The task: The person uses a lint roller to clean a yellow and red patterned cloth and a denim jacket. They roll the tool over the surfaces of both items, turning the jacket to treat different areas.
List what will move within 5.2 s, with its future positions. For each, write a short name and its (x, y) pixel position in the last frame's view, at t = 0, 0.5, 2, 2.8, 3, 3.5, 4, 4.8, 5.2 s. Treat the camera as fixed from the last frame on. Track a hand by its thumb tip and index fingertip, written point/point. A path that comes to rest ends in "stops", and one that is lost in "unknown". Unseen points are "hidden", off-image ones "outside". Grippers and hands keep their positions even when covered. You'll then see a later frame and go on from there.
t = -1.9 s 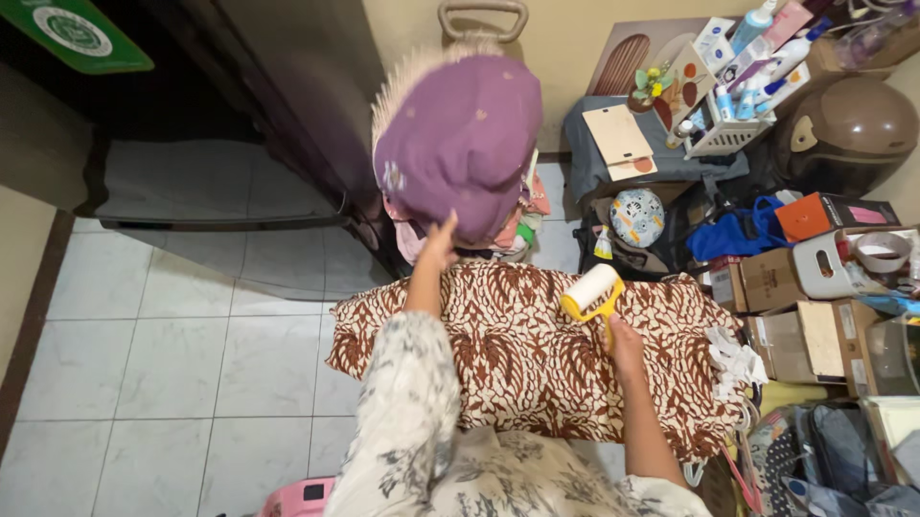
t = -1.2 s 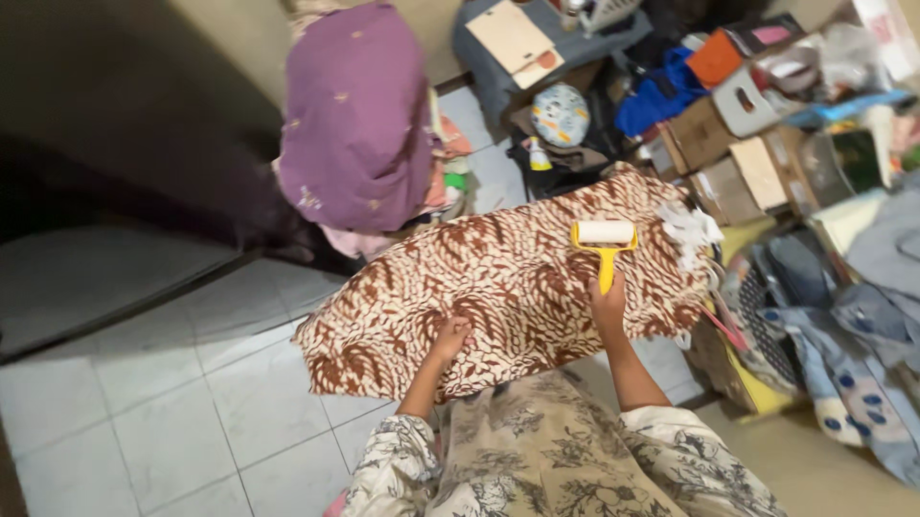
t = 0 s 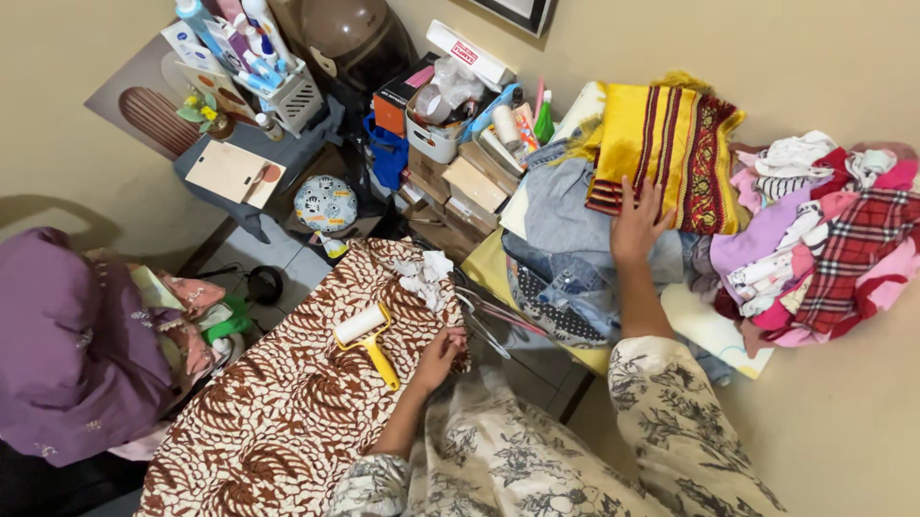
yellow lint roller: (367, 336) (367, 336) (367, 336) (367, 336) (367, 336) (363, 277) (248, 481) (303, 345) (179, 500)
yellow and red patterned cloth: (661, 155) (703, 94) (299, 389) (243, 332) (315, 345) (328, 361) (323, 367) stops
left hand: (460, 339)/(464, 331) (462, 300)/(467, 296) (217, 396)/(205, 361) outside/(110, 500) (249, 513)/(257, 497) (274, 477)/(266, 491) (257, 488)/(254, 504) (275, 483)/(283, 500) (272, 487)/(271, 492)
right hand: (621, 215)/(627, 179) (734, 147)/(753, 124) (318, 346)/(294, 299) (352, 273)/(317, 275) (399, 341)/(377, 328) (402, 262)/(410, 246) (325, 420)/(321, 404) (367, 295)/(372, 274) (264, 434)/(279, 403)

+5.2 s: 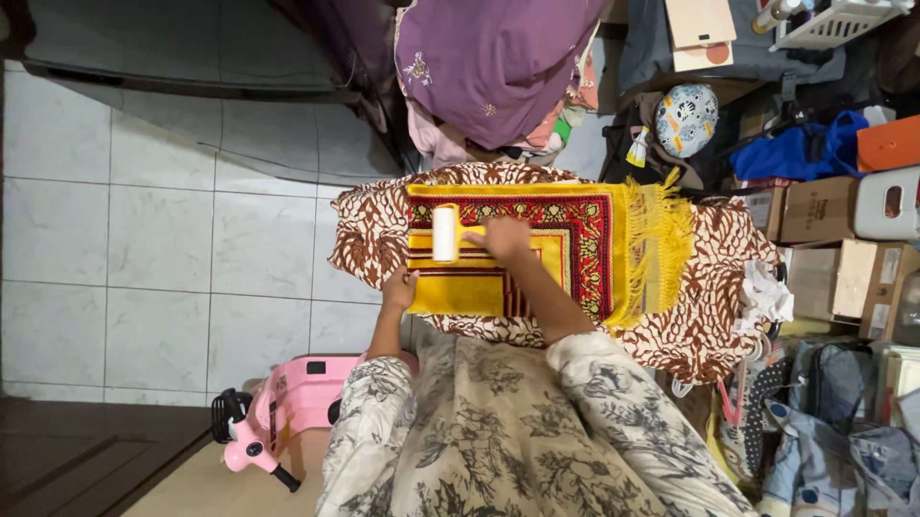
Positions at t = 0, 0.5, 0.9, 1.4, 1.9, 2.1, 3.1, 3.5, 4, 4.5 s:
yellow lint roller: (456, 234) (687, 248) (530, 274) (742, 319) (819, 303) (818, 307) (644, 303) (536, 285) (734, 251) (485, 219)
yellow and red patterned cloth: (535, 251) (535, 251) (535, 251) (540, 236) (620, 144) (556, 134) (573, 265) stops
left hand: (421, 266)/(413, 266) (425, 261)/(414, 265) (427, 259)/(418, 254) (441, 228)/(437, 215) (553, 106)/(575, 74) (522, 121)/(545, 65) (472, 289)/(446, 272) (475, 285)/(453, 288) (468, 283)/(449, 291) (462, 288)/(448, 293)
right hand: (468, 238)/(490, 229) (690, 254)/(729, 261) (534, 280)/(553, 271) (732, 329)/(738, 339) (794, 316)/(777, 330) (793, 315)/(776, 328) (639, 306)/(654, 295) (533, 287)/(551, 266) (739, 260)/(768, 259) (486, 226)/(510, 212)

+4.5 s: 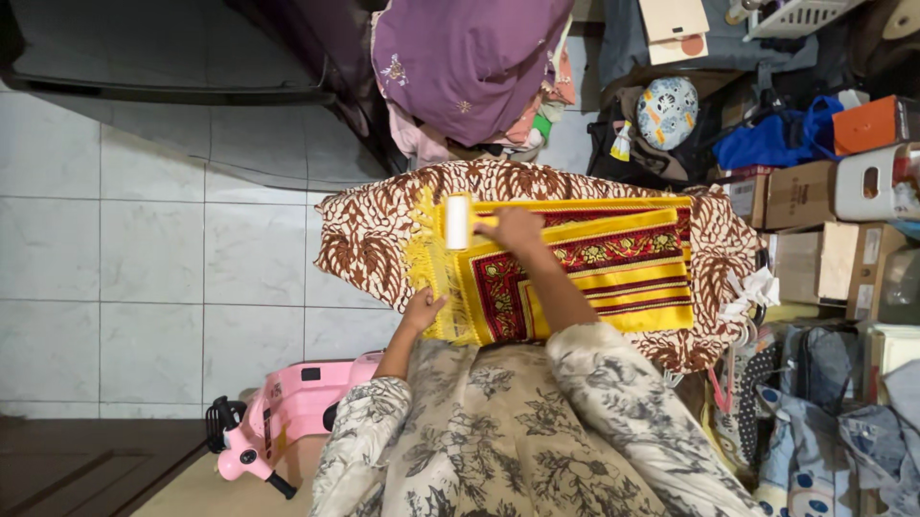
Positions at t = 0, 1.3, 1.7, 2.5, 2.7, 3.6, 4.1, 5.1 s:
yellow lint roller: (467, 224) (677, 316) (659, 315) (731, 375) (823, 426) outside outside outside
yellow and red patterned cloth: (553, 269) (553, 269) (553, 269) (567, 259) (608, 244) (776, 293) (893, 312) (896, 401)
blue denim jacket: (887, 431) (887, 431) (887, 431) (887, 431) (887, 431) (879, 466) outside outside
left hand: (450, 294)/(437, 298) (488, 293)/(455, 278) (475, 291)/(469, 284) (511, 280)/(518, 268) (574, 290)/(589, 271) (781, 362)/(802, 345) outside (645, 454)/(675, 450)
right hand: (472, 231)/(497, 216) (682, 321)/(698, 315) (661, 323)/(666, 329) (710, 378)/(701, 384) (761, 411)/(766, 411) outside outside outside

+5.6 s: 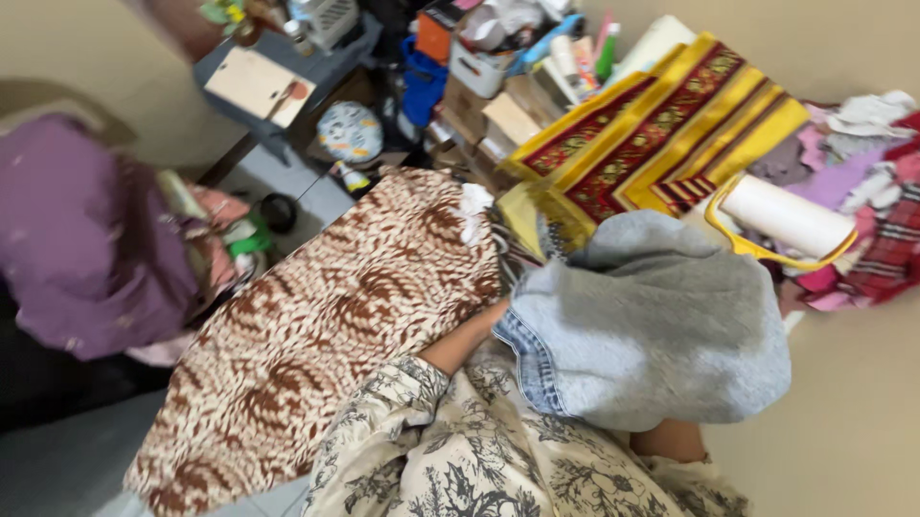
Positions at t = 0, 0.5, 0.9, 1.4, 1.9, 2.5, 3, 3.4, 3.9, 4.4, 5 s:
yellow lint roller: (776, 230) (602, 82) (380, 156) (409, 217) (353, 254) stops
blue denim jacket: (647, 323) (453, 262) (298, 305) (281, 300) (266, 316) (287, 320) (263, 324) (253, 330) (255, 330) (270, 326) (269, 331)
left hand: (546, 281)/(562, 280) (295, 278)/(320, 274) (194, 346)/(218, 348) (287, 332)/(296, 347) (205, 383)/(214, 376) (270, 393)/(267, 396) (254, 396)/(230, 409) (340, 343)/(302, 320) (316, 339)/(267, 313) (294, 338)/(288, 332) (304, 340)/(301, 334)
right hand: (651, 300)/(665, 291) (531, 208)/(542, 195) (398, 198)/(400, 185) (405, 238)/(419, 222) (331, 290)/(334, 293) (249, 409)/(245, 419) (225, 377)/(212, 389) (342, 287)/(321, 241) (320, 312)/(317, 308) (329, 354)/(226, 400) (121, 390)/outside

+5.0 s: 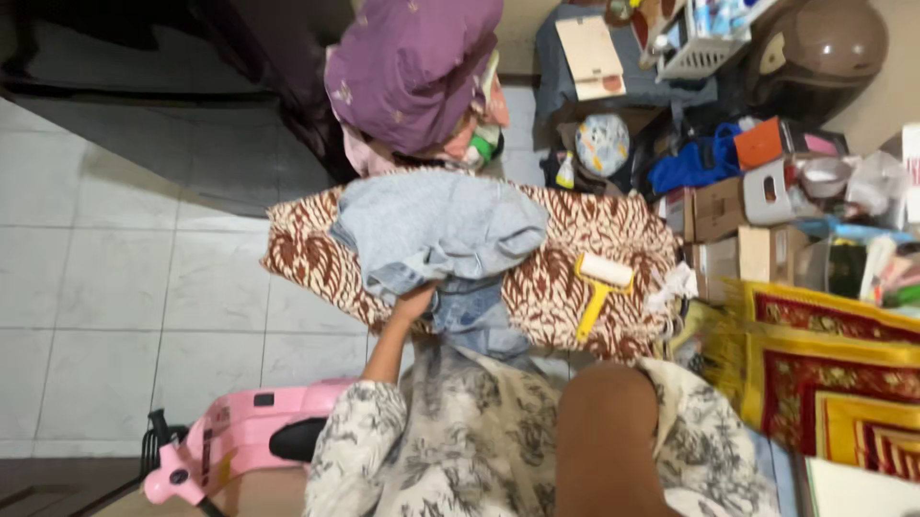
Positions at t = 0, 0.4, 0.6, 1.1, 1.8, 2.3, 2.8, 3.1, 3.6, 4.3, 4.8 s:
blue denim jacket: (438, 244) (423, 237) (425, 236) (427, 242) (428, 263) (444, 262) (428, 245) (379, 144) (418, 260) (421, 185) (418, 231)
left hand: (446, 271)/(442, 262) (446, 268)/(441, 260) (441, 264)/(439, 257) (360, 248)/(397, 235) (380, 312)/(372, 336) (438, 262)/(409, 225) (333, 180)/(342, 167) (130, 205)/(139, 170) (371, 318)/(374, 326) (241, 224)/(256, 207) (318, 289)/(316, 278)
right hand: (653, 335)/(546, 296) (574, 219)/(490, 178) (560, 213)/(510, 186) (470, 288)/(484, 259) (526, 251)/(523, 241) (507, 323)/(511, 289) (510, 225)/(514, 198) (556, 165)/(559, 126) (555, 281)/(582, 246) (693, 170)/(684, 157) (606, 238)/(622, 224)

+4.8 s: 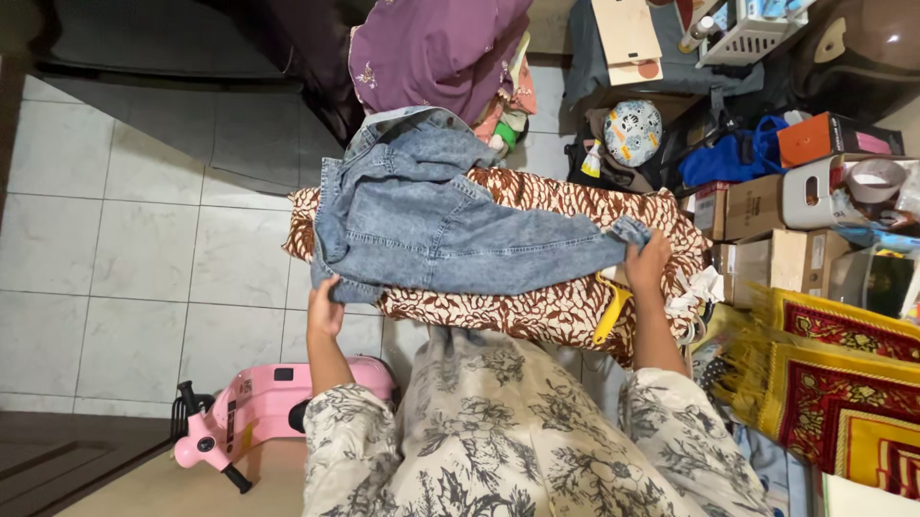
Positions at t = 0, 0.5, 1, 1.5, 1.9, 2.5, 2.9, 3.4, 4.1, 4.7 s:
yellow lint roller: (618, 292) (618, 292) (618, 292) (618, 292) (618, 292) (618, 292) (618, 292) (625, 285) (662, 269) (670, 273)
blue denim jacket: (438, 223) (427, 218) (429, 217) (428, 203) (426, 208) (433, 192) (451, 187) (445, 223) (447, 223) (440, 225)
left hand: (336, 276)/(335, 264) (269, 254)/(270, 239) (310, 256)/(305, 252) (269, 251)/(272, 240) (279, 261)/(282, 254) (297, 201)/(299, 187) (273, 239)/(282, 210) (366, 281)/(383, 285) (348, 276)/(362, 268) (347, 279)/(364, 269)
right hand: (630, 240)/(648, 226) (683, 209)/(678, 221) (589, 235)/(590, 222) (707, 209)/(729, 199) (623, 247)/(618, 233) (672, 158)/(674, 155) (735, 184)/(734, 184) (597, 307)/(617, 304) (638, 283)/(645, 274) (647, 280)/(652, 266)

